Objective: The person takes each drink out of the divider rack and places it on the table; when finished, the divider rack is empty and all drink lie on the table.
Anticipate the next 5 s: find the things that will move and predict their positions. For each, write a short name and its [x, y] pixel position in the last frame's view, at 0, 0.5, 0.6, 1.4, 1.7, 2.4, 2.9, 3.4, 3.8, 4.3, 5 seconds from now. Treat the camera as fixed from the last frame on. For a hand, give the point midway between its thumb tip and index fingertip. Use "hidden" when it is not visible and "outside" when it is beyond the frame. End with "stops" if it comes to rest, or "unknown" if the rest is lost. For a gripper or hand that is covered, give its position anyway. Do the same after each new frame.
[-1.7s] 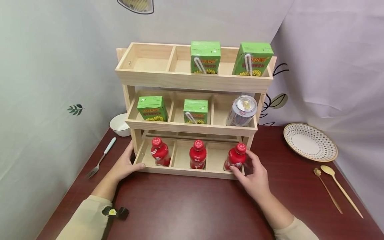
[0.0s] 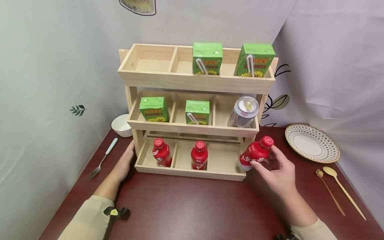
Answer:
red drink bottle: [255, 153] [266, 150] [266, 150] [266, 151] [266, 149] [266, 145] [265, 140] [265, 136] [265, 134] [265, 131] [265, 127]
left hand: [130, 144] [129, 144] [129, 144] [135, 147] [140, 152] stops
right hand: [258, 155] [269, 151] [269, 151] [268, 151] [268, 150] [267, 146] [266, 141] [265, 136] [265, 135] [266, 133] [265, 129]

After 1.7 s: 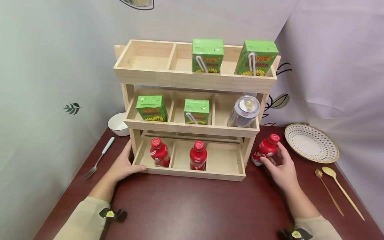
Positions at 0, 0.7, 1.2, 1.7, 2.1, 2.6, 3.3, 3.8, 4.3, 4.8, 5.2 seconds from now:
red drink bottle: [266, 149] [266, 145] [265, 139] [265, 135] [265, 133] [265, 130] [264, 126] [264, 123] stops
right hand: [267, 150] [267, 146] [266, 141] [265, 136] [265, 135] [266, 132] [265, 129] [264, 125] [263, 126] [263, 127] [262, 129]

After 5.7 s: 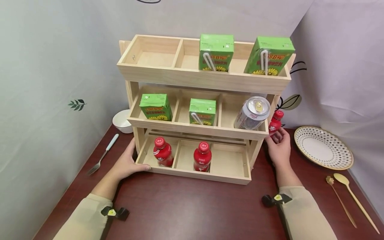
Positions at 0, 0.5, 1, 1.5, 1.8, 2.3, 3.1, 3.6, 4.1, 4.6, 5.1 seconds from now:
right hand: [272, 130] [278, 127] [284, 119] [289, 117] [285, 120] [265, 133] [221, 155] [208, 157] [205, 159] [202, 160] [201, 160]

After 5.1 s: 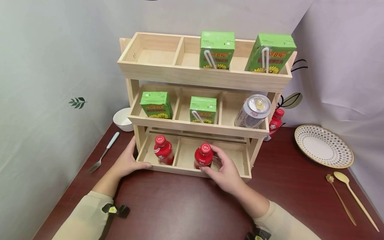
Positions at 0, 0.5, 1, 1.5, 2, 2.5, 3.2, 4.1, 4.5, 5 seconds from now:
red drink bottle: [203, 157] [205, 158] [205, 158] [208, 158] [215, 153] [229, 150] [256, 148] [284, 139] [290, 134] [290, 133]
right hand: [202, 158] [202, 160] [202, 161] [204, 161] [212, 157] [228, 152] [257, 150] [288, 139] [292, 131] [294, 130]

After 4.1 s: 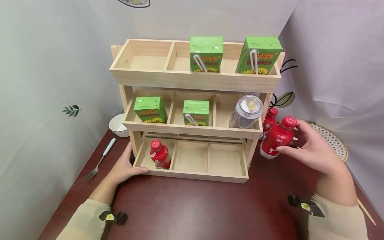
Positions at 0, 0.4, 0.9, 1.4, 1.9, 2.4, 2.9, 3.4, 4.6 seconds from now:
red drink bottle: [278, 138] [283, 132] [285, 132] [285, 130] [287, 126] [286, 125] stops
right hand: [281, 137] [286, 130] [289, 129] [289, 127] [289, 123] [288, 122] [280, 125] [282, 126] [293, 121]

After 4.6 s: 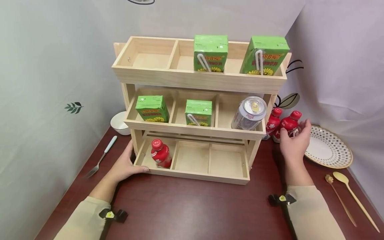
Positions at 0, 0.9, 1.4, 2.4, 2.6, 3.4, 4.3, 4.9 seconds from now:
right hand: [298, 123] [297, 113] [281, 126] [229, 150] [214, 154] [195, 159] [176, 162] [164, 156]

